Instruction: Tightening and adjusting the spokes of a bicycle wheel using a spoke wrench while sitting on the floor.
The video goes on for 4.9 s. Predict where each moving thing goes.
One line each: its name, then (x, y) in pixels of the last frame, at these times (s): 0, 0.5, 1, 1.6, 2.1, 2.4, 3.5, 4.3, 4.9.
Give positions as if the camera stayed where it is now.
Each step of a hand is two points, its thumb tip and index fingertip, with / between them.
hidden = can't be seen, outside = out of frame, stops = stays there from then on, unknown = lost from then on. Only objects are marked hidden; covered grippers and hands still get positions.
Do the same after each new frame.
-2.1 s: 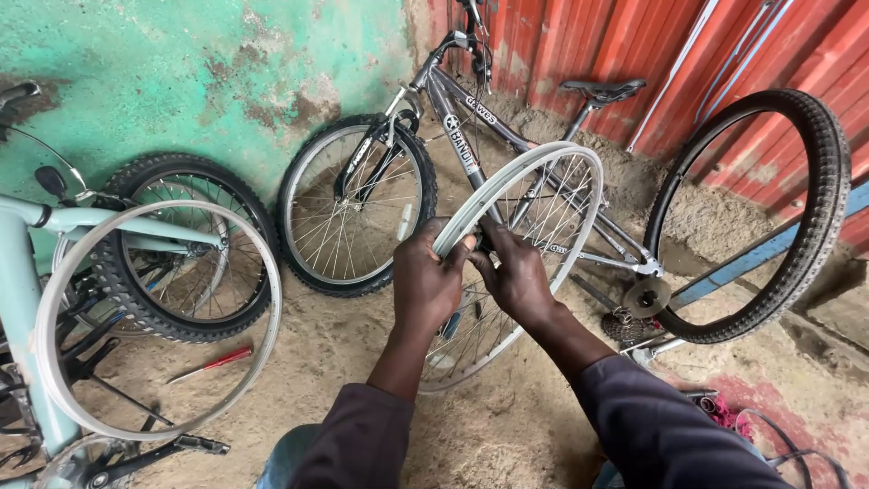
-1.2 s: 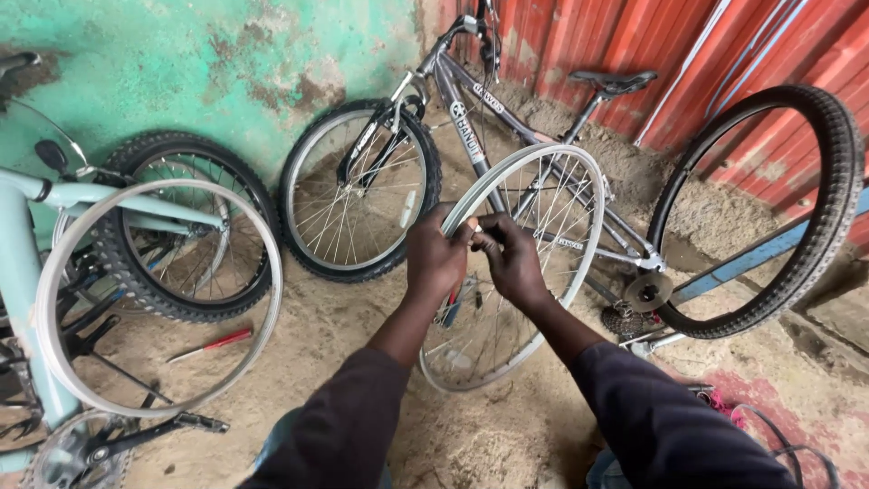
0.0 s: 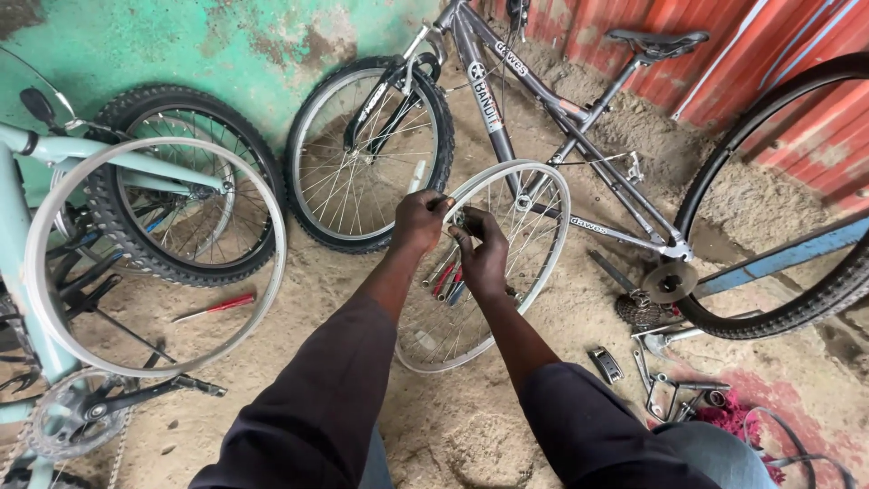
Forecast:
silver spoked bicycle wheel without tire: (482, 266) (479, 267) (464, 267) (471, 267) (468, 270) (474, 272) stops
left hand: (449, 205)/(450, 205) (451, 203)/(449, 200) (428, 204)/(433, 196) (444, 196)/(440, 205) (445, 199)/(441, 201) (454, 200)/(452, 202) (454, 204)/(458, 206) stops
right hand: (449, 228)/(464, 210) (464, 215)/(468, 206) (450, 227)/(469, 208) (440, 226)/(458, 207) (440, 223)/(460, 202) (445, 223)/(461, 205) (479, 213)/(459, 246) (453, 232)/(467, 241) (460, 224)/(459, 226)

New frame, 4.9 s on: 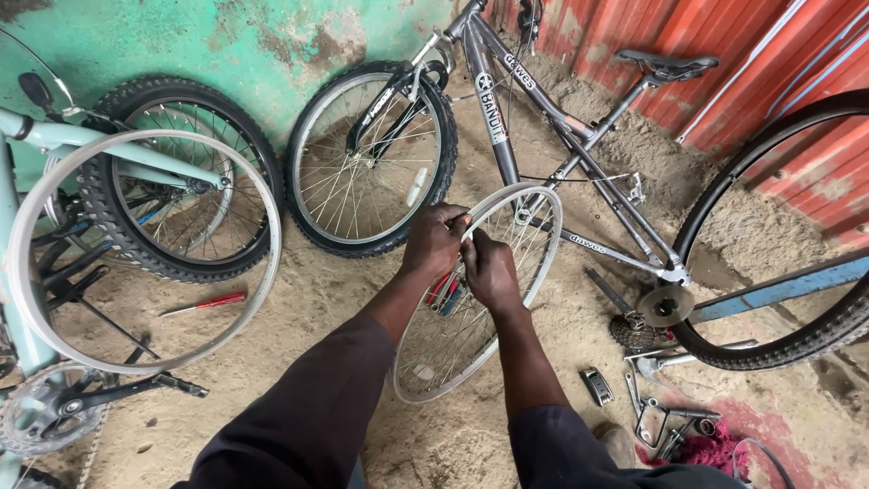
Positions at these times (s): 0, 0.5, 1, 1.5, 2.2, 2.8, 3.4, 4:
right hand: (467, 240)/(465, 241) (485, 232)/(469, 249) (471, 252)/(477, 229) (468, 248)/(473, 254) (485, 233)/(471, 261) (463, 247)/(470, 241) (471, 242)/(461, 232) (480, 240)/(485, 228)

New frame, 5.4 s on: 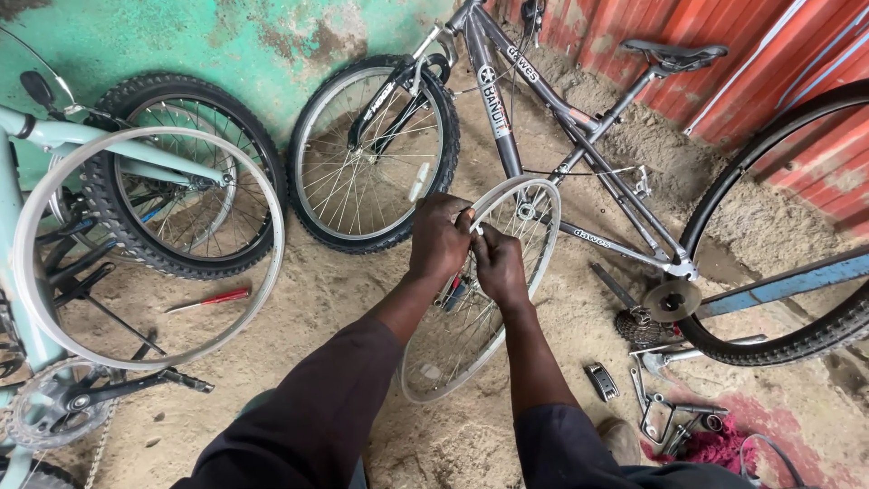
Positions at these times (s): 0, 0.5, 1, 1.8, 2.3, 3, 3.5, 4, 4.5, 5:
left hand: (469, 214)/(471, 211) (468, 218)/(470, 221) (470, 217)/(468, 224) (472, 217)/(471, 225) (471, 218)/(473, 221) (469, 218)/(477, 223) (485, 221)/(485, 218) (476, 220)/(476, 215) (488, 220)/(490, 222) (481, 217)/(483, 220)
right hand: (481, 243)/(472, 241) (474, 242)/(484, 229) (474, 242)/(470, 242) (492, 230)/(471, 238) (487, 233)/(465, 256) (470, 243)/(468, 235) (499, 228)/(492, 233) (501, 237)/(473, 258) (500, 234)/(492, 235) (478, 243)/(480, 231)

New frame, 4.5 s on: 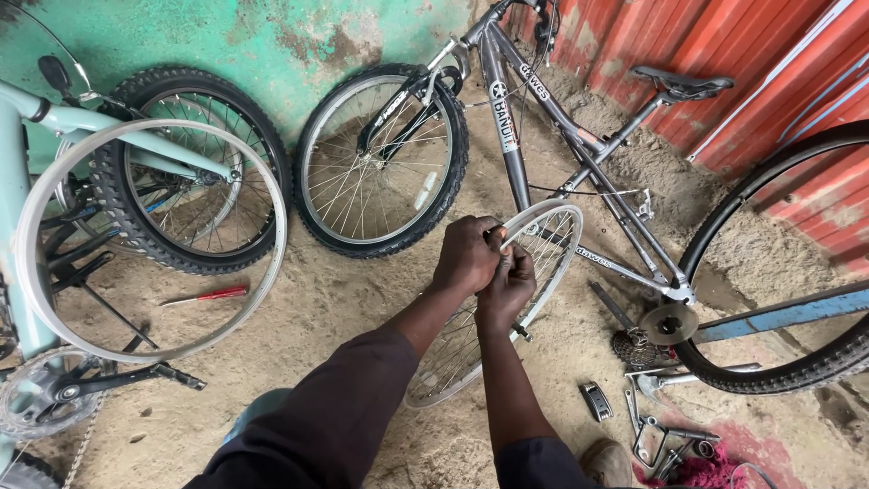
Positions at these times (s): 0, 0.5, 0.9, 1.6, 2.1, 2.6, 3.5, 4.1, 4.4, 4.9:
small metal spoke wrench: (505, 251) (495, 252) (501, 253) (502, 251) (499, 249) (489, 249) (481, 248) (495, 249) (483, 249) (481, 244)
left hand: (502, 233)/(504, 235) (494, 230)/(496, 232) (497, 232)/(497, 236) (509, 235)/(508, 232) (493, 229)/(493, 238) (486, 228)/(485, 233) (482, 228)/(481, 231) (477, 224)/(477, 227) stops
right hand: (514, 248)/(505, 248) (491, 256)/(494, 244) (503, 254)/(494, 247) (503, 254)/(491, 246) (503, 260)/(497, 254) (502, 249)/(494, 244) (479, 250)/(488, 232) (490, 252)/(507, 242) (479, 252)/(493, 237) (483, 247)/(484, 234)

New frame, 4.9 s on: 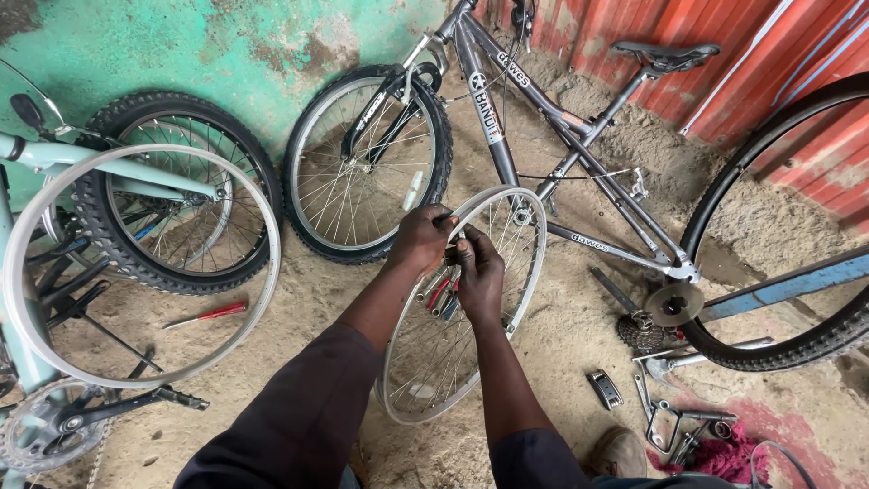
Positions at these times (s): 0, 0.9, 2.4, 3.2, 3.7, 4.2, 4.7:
left hand: (452, 224)/(457, 226) (450, 219)/(452, 219) (452, 219)/(456, 218) (464, 229)/(459, 238) (463, 227)/(456, 248) (467, 229)/(463, 236) (465, 228)/(460, 247)
right hand: (461, 243)/(461, 229) (460, 244)/(461, 226) (460, 243)/(457, 229) (490, 239)/(466, 266) (479, 246)/(473, 245) (485, 245)/(461, 266) (484, 240)/(474, 239)

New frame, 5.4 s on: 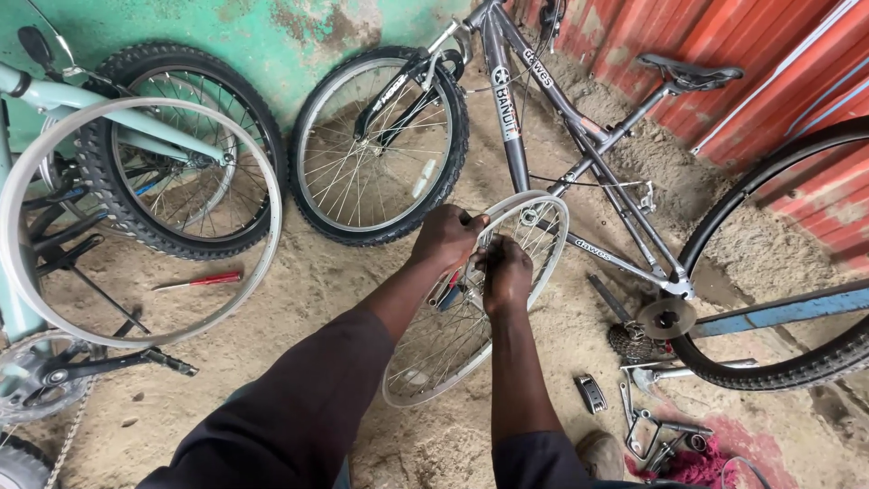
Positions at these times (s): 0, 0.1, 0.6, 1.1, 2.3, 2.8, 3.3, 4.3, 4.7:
silver spoked bicycle wheel without tire: (477, 297) (478, 298) (476, 299) (474, 298) (480, 301) (477, 301) (477, 300) (483, 298) (495, 303)
small metal spoke wrench: (485, 250) (483, 255) (486, 239) (483, 239) (498, 247) (493, 241) (487, 241) (492, 244) (507, 243)
left hand: (480, 222)/(468, 242) (477, 218)/(464, 240) (486, 221)/(476, 226) (478, 216)/(480, 222) (495, 225)/(493, 220) (485, 222)/(481, 227) (477, 221)/(470, 241) (486, 224)/(474, 232) (499, 222)/(492, 242)
right hand: (509, 238)/(494, 240) (505, 243)/(492, 242) (506, 239)/(482, 256) (508, 232)/(487, 239) (501, 227)/(501, 259) (501, 245)/(499, 237) (491, 239)/(479, 243) (508, 234)/(506, 234) (495, 251)/(511, 237)

